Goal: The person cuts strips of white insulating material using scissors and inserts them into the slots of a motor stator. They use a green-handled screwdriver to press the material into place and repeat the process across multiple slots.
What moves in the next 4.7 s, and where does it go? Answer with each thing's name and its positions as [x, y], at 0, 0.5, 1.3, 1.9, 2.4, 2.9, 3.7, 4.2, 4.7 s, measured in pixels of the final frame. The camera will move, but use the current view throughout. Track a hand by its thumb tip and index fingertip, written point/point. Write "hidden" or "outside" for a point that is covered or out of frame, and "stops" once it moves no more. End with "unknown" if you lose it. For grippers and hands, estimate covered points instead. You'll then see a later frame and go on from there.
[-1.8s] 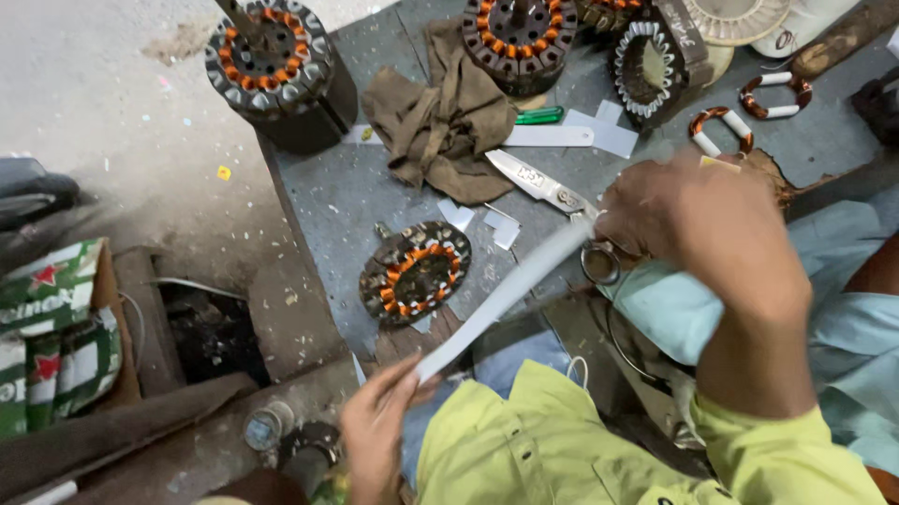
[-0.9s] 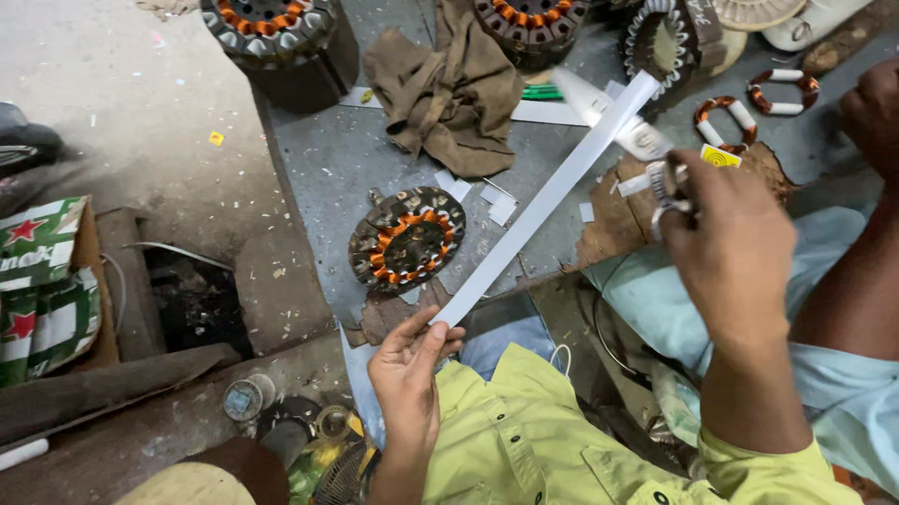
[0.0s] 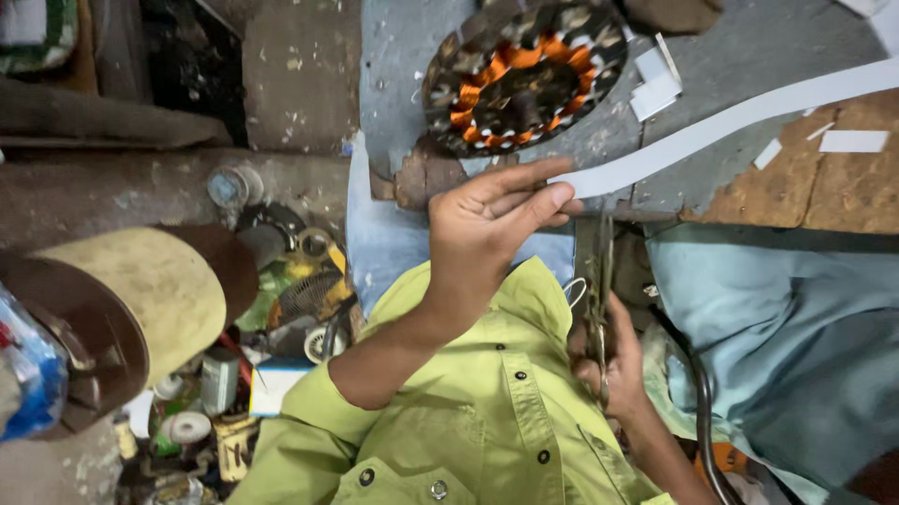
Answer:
long white insulation strip: [744, 115] [750, 118] [783, 87] stops
large metal scissors: [601, 288] [578, 260] [585, 251] [788, 117] [783, 65] stops
flat copper-wound stator with shaft: [523, 77] [523, 77] [523, 77] [523, 77] [523, 77] [523, 77] [523, 77] [529, 35] [529, 121]
small white insulation piece: hidden hidden [568, 176] [567, 185] [575, 213] [557, 214] [616, 178] [672, 168] [638, 181]
left hand: [558, 198]/[561, 166] [564, 194]/[558, 149] [566, 188]/[558, 130] [567, 197]/[579, 158] [571, 222]/[575, 169] [551, 221]/[551, 171] [564, 181]/[562, 143] [539, 23]/outside [537, 159]/[536, 68]
right hand: [570, 368]/[596, 279] [540, 332]/[567, 246] [552, 319]/[576, 239] [696, 210]/[791, 141] [614, 220]/[620, 182] [572, 224]/[579, 209] [639, 187]/[645, 175] [672, 182]/[699, 156] [647, 184]/[671, 177]

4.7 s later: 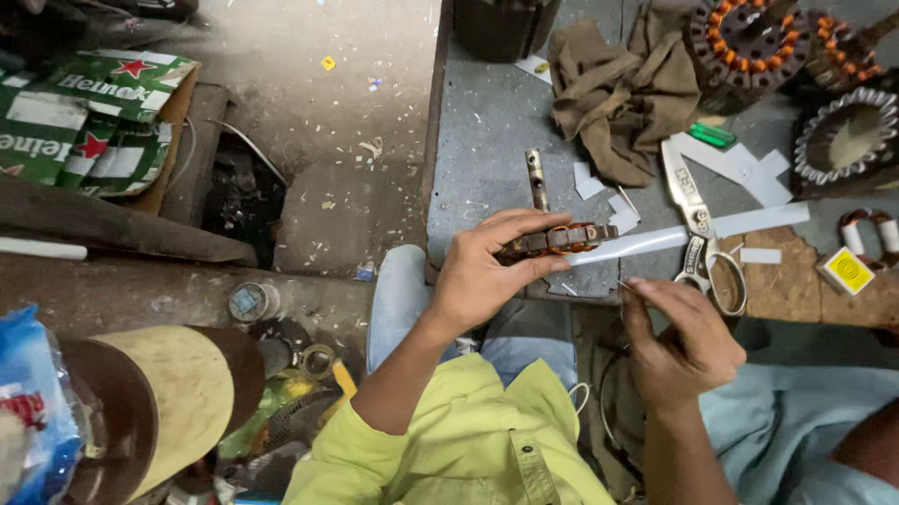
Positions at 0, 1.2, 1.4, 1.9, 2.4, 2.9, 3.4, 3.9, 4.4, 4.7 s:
flat copper-wound stator with shaft: [553, 241] [547, 247] [547, 245] [549, 248] [549, 251] [547, 254] [545, 261] [545, 272] [553, 298] [551, 297]
small white insulation piece: [625, 286] [567, 261] [566, 258] [570, 260] [568, 264] [567, 264] [565, 267] hidden hidden hidden
left hand: [557, 267]/[554, 214] [548, 272]/[548, 229] [549, 269]/[551, 229] [550, 270]/[554, 233] [549, 272]/[551, 233] [543, 276]/[549, 236] [539, 282]/[546, 239] [553, 301]/[539, 241] [571, 333]/[544, 276] [570, 325]/[546, 275]
right hand: [631, 289]/[646, 282] [577, 267]/[587, 259] [574, 267]/[586, 254] [578, 273]/[574, 257] [578, 281]/[565, 261] [587, 295]/[566, 262] [586, 302]/[564, 266] [560, 285]/[583, 239] [557, 311]/[582, 281] [559, 299]/[584, 281]

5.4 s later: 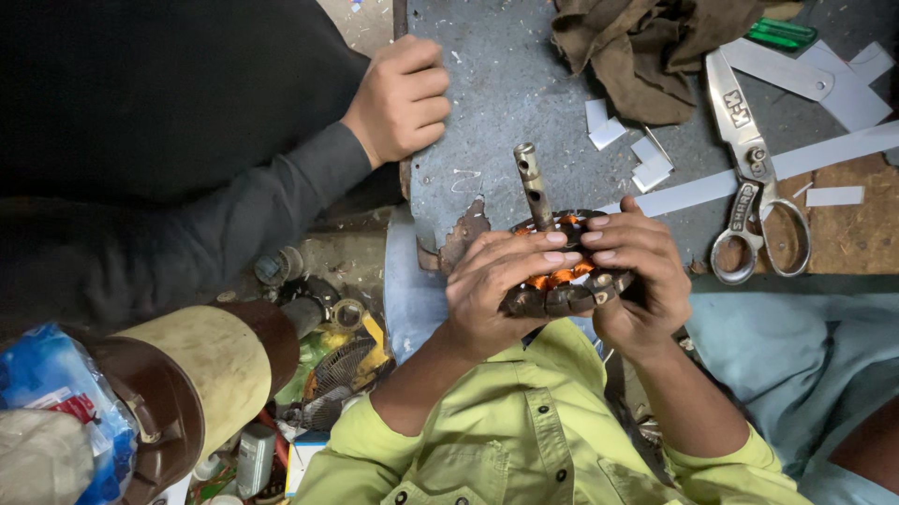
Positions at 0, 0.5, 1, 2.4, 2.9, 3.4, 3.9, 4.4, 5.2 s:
flat copper-wound stator with shaft: [566, 276] [549, 225] [555, 207] [549, 206] [550, 212] [555, 210] [564, 205] [558, 204] [549, 190]
green-handled screwdriver: [780, 34] [780, 34] [780, 34] [758, 35] outside [732, 183] [811, 202] [758, 176] [732, 195]
left hand: [585, 301]/[557, 257] [553, 239]/[510, 184] [557, 245]/[551, 186] [556, 238]/[546, 174] [557, 241]/[548, 181] [561, 240]/[553, 180] [570, 237]/[562, 175] [570, 236]/[563, 173] [559, 203]/[556, 163]
right hand: [586, 264]/[605, 254] [580, 222]/[600, 181] [585, 212]/[596, 211] [797, 45]/[801, 29] outside [701, 223]/[740, 194] [701, 201]/[804, 172] [660, 185]/[732, 157] [637, 187]/[698, 175]

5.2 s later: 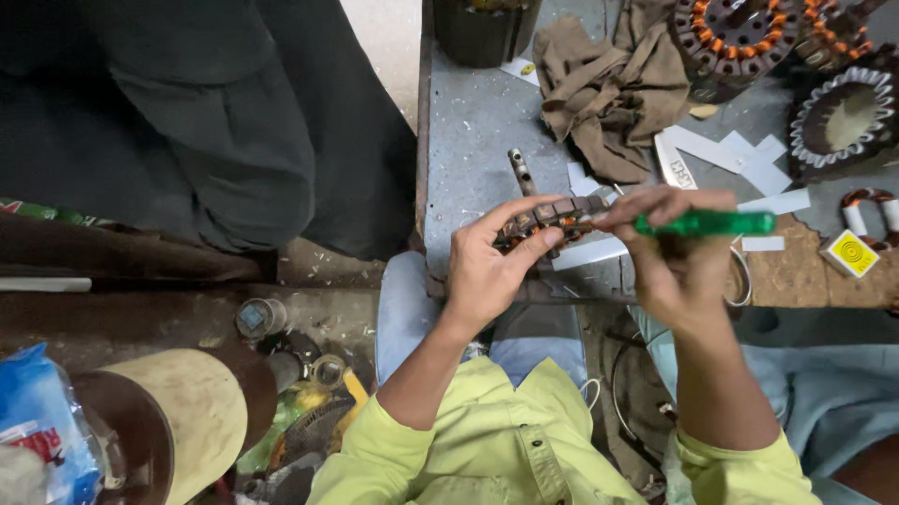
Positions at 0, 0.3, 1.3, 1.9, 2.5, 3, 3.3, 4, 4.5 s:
long white insulation strip: [612, 247] [612, 247] [612, 247] [612, 247] [612, 247] [699, 243] [731, 257] [703, 240] [695, 243]
large metal scissors: [683, 180] [683, 180] [683, 180] [683, 180] [752, 219] [777, 230] [866, 272] [606, 364] [597, 346]
flat copper-wound stator with shaft: [548, 224] [547, 220] [547, 224] [532, 214] [542, 210] stops
green-handled screwdriver: [688, 223] [671, 247] [655, 248] [633, 149] [622, 167] stops
left hand: [557, 233]/[554, 203] [547, 227]/[542, 196] [546, 233]/[540, 201] [527, 199]/[514, 166] [548, 312]/[551, 301] [551, 319]/[561, 282] [570, 322]/[585, 305] [580, 286]/[580, 260] [582, 285]/[577, 255]
right hand: [617, 223]/[662, 210] [609, 230]/[654, 236] [610, 235]/[622, 231] [646, 181]/[662, 154] [695, 304]/[706, 265] [728, 306]/[760, 262] [766, 342]/[833, 298] [595, 448]/[601, 361] [572, 411]/[589, 340]

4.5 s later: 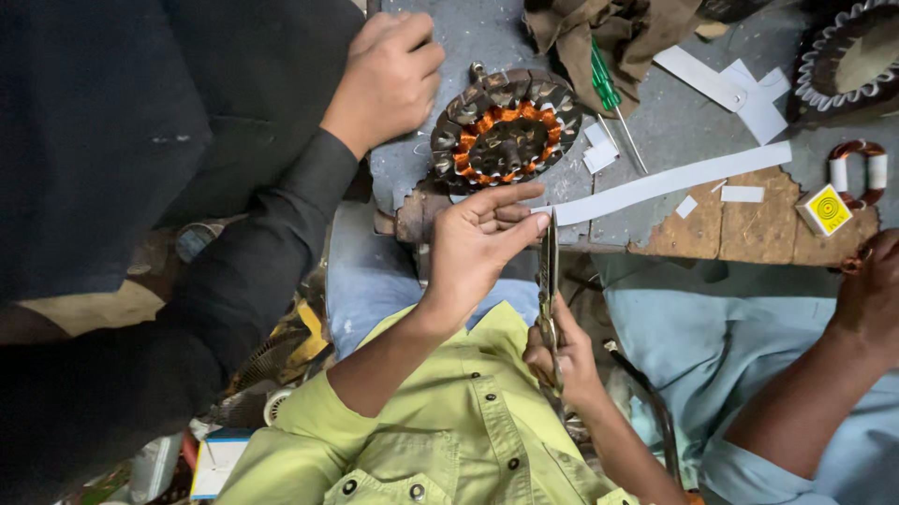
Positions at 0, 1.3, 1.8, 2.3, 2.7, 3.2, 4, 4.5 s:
long white insulation strip: [667, 181] [662, 179] [671, 163] stops
large metal scissors: [549, 288] [547, 272] [663, 221] [695, 132] [681, 129] stops
flat copper-wound stator with shaft: [506, 129] [506, 129] [506, 129] [506, 129] [506, 129] [506, 129] [492, 176] [494, 199]
small white insulation piece: hidden hidden [538, 236] [566, 233] [604, 221] [595, 237] [521, 199] [517, 220]
left hand: [540, 222]/[539, 188] [539, 217]/[540, 179] [540, 239]/[554, 224] [554, 233]/[565, 220] [593, 221]/[602, 201] [494, 146]/[446, 57] [489, 212]/[490, 151] [492, 239]/[500, 176]
right hand: [518, 349]/[544, 280] [519, 342]/[541, 272] [614, 291]/[675, 226] [667, 203]/[713, 129] [608, 242]/[618, 218] [597, 244]/[612, 226] [519, 210]/[525, 207] [528, 221]/[532, 216]

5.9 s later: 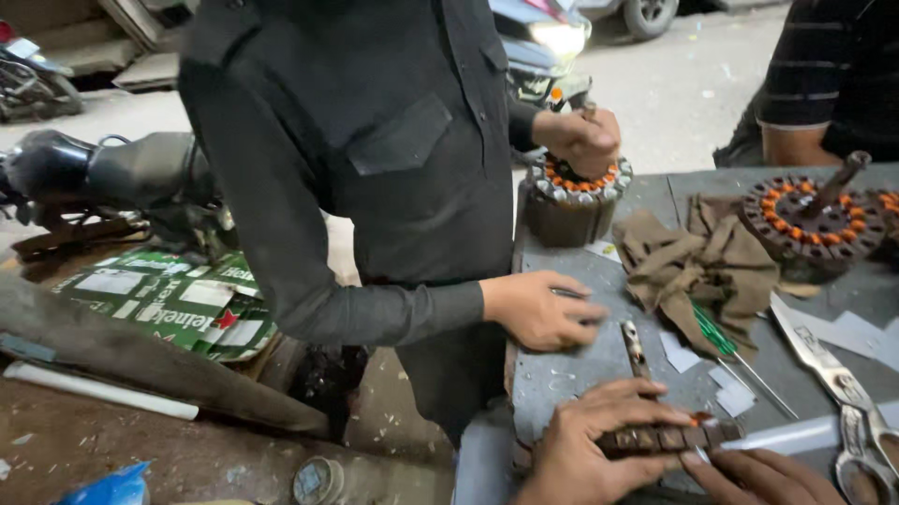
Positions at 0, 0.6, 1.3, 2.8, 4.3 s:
flat copper-wound stator with shaft: [669, 438] [672, 439] [656, 414] outside [657, 414]
green-handled screwdriver: [719, 341] [719, 341] [719, 341] [719, 341] outside
left hand: [670, 463]/[676, 427] [675, 465]/[679, 418] [656, 436]/[661, 396] outside/[679, 492] [677, 444]/[653, 377]
right hand: [718, 477]/[685, 441] [706, 469]/[670, 438] [682, 464]/[654, 430] outside/[715, 494] [863, 454]/outside

